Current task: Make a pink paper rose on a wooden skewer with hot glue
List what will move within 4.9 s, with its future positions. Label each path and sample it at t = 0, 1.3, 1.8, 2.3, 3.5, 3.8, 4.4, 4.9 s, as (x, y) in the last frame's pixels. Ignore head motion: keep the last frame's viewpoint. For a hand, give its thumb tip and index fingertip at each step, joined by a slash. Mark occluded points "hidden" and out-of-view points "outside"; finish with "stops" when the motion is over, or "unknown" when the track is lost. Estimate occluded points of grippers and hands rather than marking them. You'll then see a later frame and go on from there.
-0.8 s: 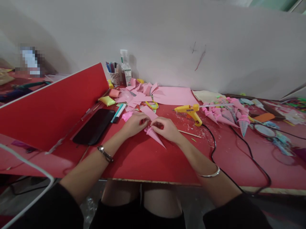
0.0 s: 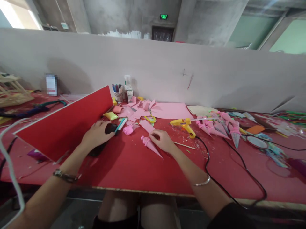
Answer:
pink paper rose in a cone wrap: (150, 144) (152, 139) (139, 146) (144, 146) (148, 148) (147, 147) (145, 148) (140, 149)
left hand: (112, 131)/(110, 123) (132, 156)/(136, 155) (143, 140)/(139, 134) (153, 142)/(149, 136) (148, 134)/(157, 140) (147, 134)/(155, 141) (144, 138)/(149, 142) (148, 144)/(146, 143)
right hand: (150, 136)/(149, 139) (161, 144)/(156, 142) (144, 157)/(144, 157) (143, 158)/(141, 169) (141, 160)/(135, 178) (143, 159)/(136, 177) (149, 160)/(149, 180) (141, 162)/(136, 178)

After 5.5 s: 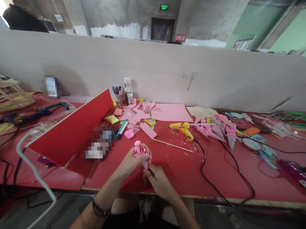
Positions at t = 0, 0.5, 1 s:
pink paper rose in a cone wrap: (142, 155) (144, 156) (153, 151)
left hand: (150, 156)/(147, 155) (153, 157)/(152, 152) (161, 158)/(157, 140)
right hand: (143, 170)/(145, 179) (145, 168)/(147, 181) (152, 165)/(153, 183)

